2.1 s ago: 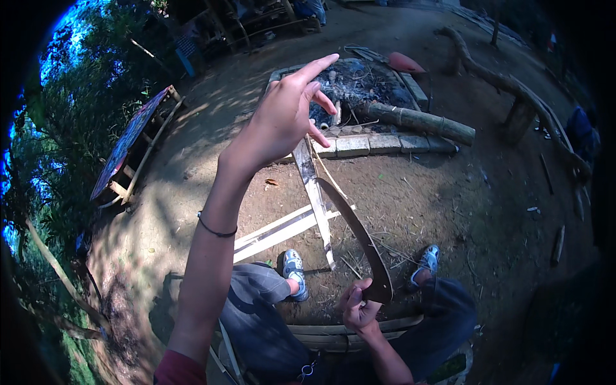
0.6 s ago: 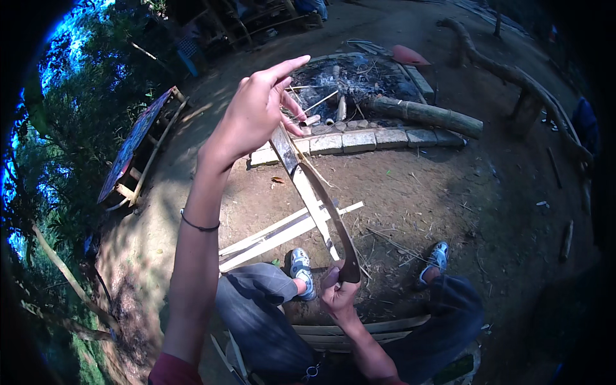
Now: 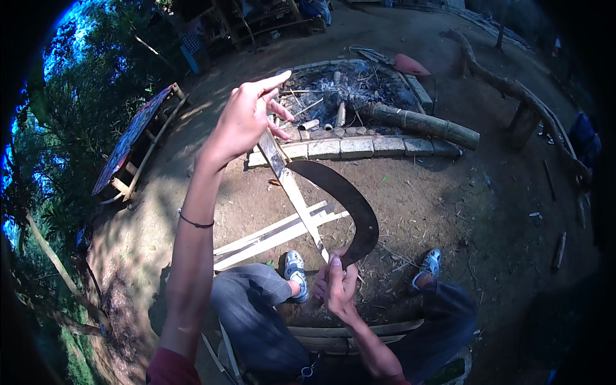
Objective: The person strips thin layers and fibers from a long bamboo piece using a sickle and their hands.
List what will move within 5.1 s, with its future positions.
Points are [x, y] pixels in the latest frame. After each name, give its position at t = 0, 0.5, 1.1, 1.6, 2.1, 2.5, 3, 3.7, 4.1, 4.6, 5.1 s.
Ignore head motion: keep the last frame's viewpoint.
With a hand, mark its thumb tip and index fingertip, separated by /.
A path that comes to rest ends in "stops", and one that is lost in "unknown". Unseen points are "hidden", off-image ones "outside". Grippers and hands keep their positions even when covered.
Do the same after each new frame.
long split bamboo piece: [287, 178] [288, 185] [283, 188] [285, 178] [312, 175] [328, 202] [311, 198] [291, 169] [285, 178] stops
sickle with wooden handle: [366, 229] [361, 238] [399, 246] [414, 191] [374, 144] [393, 167] [415, 240] [388, 250] [348, 261] [335, 241] [324, 241]
left hand: [273, 95]/[292, 77] [274, 92]/[296, 80] [272, 84]/[278, 69] [267, 87]/[284, 81] [228, 126]/[246, 113] [316, 244]/[343, 262] [307, 168]/[312, 160] [287, 162]/[297, 175] [279, 173]/[291, 187] [283, 177]/[293, 190] [287, 173]/[297, 186]
right hand: [325, 264]/[324, 264] [336, 263]/[335, 266] [371, 274]/[370, 274] [357, 222]/[367, 209] [326, 191]/[327, 189] [342, 225]/[348, 227] [401, 283]/[411, 245] [371, 272]/[373, 274] [342, 274]/[344, 276] [334, 263]/[334, 266] [329, 262]/[331, 263]

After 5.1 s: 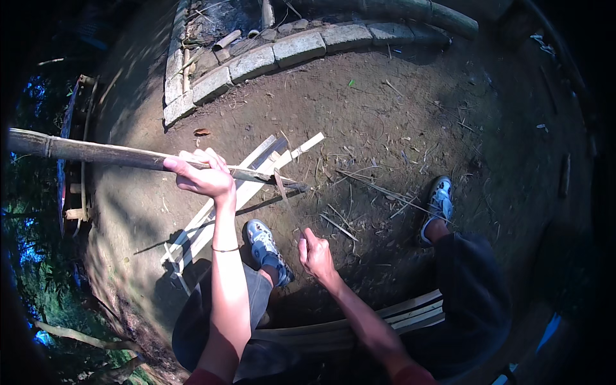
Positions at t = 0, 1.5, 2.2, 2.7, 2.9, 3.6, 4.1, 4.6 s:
long split bamboo piece: [173, 164] [174, 163] [166, 158] [109, 150] [113, 164] [164, 161] stops
sickle with wooden handle: [289, 207] [344, 207] [315, 209] [297, 183] [287, 175] [307, 200] stops
left hand: [164, 160]/[199, 166] [165, 164]/[204, 168] [155, 151]/[188, 162] [93, 147]/[131, 155] [107, 161]/[140, 164] [144, 157]/[179, 159] [147, 157]/[180, 159] [148, 154]/[181, 159]
right hand: [304, 237]/[307, 237] [334, 225]/[331, 232] [316, 228]/[321, 226] [294, 209]/[305, 209] [290, 200]/[297, 199] [310, 218]/[314, 223] stops

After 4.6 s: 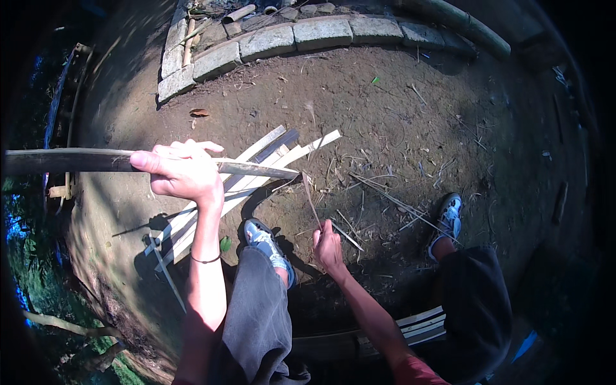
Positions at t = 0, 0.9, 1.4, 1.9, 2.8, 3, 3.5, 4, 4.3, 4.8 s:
long split bamboo piece: [152, 162] [152, 155] [147, 153] [163, 157] [155, 155] [152, 158] [154, 154] [147, 151] [211, 107] [200, 223]
sickle with wooden handle: [314, 207] [332, 203] [310, 209] [317, 208] [335, 195] [287, 198] [338, 200] [346, 201] [468, 199] [339, 276]
left hand: [128, 156]/[174, 162] [129, 147]/[177, 157] [131, 146]/[176, 155] [145, 141]/[189, 156] [137, 144]/[183, 157] [133, 143]/[176, 159] [129, 145]/[172, 156] [140, 137]/[178, 158] [196, 93]/[257, 144] [246, 215]/[246, 214]
right hand: [314, 228]/[319, 226] [328, 224]/[331, 224] [319, 244]/[325, 236] [319, 224]/[324, 220] [317, 219]/[321, 217] [297, 233]/[306, 221] [321, 225]/[328, 220] [337, 231]/[346, 224] [421, 238]/[430, 239] [336, 299]/[335, 296]

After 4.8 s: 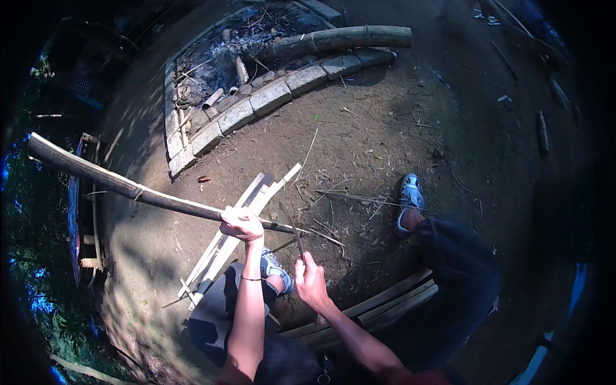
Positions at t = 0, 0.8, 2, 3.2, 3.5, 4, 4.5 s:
long split bamboo piece: [207, 213] [198, 257] [195, 235] [190, 232] [191, 228] [195, 227] [194, 217]
sickle with wooden handle: [299, 243] [285, 262] [298, 229] [292, 226] [305, 229] [305, 229] [282, 227]
left hand: [229, 205]/[231, 208] [207, 254]/[223, 249] [196, 238]/[211, 226] [185, 235]/[208, 223] [186, 225]/[211, 224] [190, 225]/[212, 220] [190, 211]/[215, 214]
right hand: [301, 259]/[303, 260] [293, 269]/[297, 268] [306, 248]/[311, 244] [301, 245]/[308, 239] [311, 250]/[317, 245] [302, 244]/[307, 238] [285, 241]/[290, 234]

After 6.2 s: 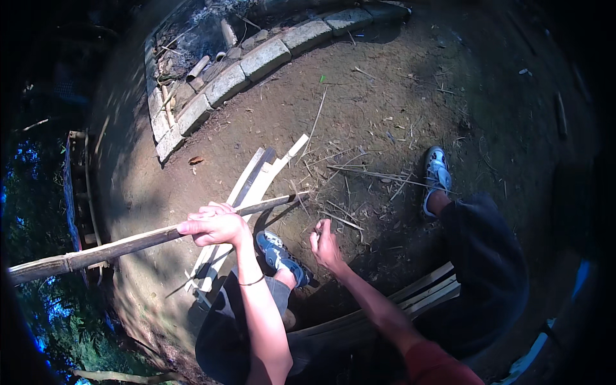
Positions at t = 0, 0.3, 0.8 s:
long split bamboo piece: [183, 229] [182, 225] [187, 217]
sickle with wooden handle: [306, 211] [307, 208] [321, 209]
left hand: [175, 228]/[208, 224] [176, 223]/[210, 220] [181, 212]/[215, 213]

